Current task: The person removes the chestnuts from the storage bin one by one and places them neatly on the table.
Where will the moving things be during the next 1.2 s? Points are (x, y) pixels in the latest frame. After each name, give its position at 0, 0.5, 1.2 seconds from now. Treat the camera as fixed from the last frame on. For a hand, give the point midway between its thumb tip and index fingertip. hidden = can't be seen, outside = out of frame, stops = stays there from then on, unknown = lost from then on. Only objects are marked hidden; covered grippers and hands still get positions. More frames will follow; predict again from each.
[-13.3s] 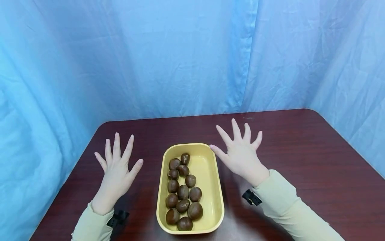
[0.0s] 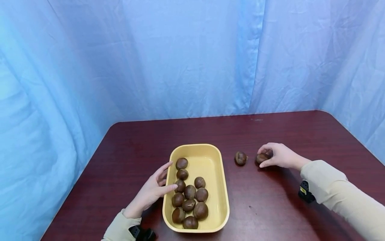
right hand: (260, 159) (260, 157) (239, 142)

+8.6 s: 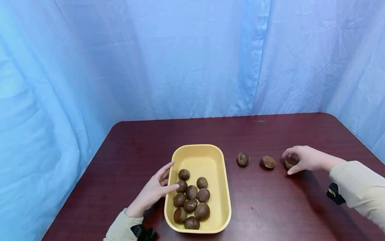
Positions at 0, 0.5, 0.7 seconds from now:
right hand: (285, 165) (276, 151) (263, 149)

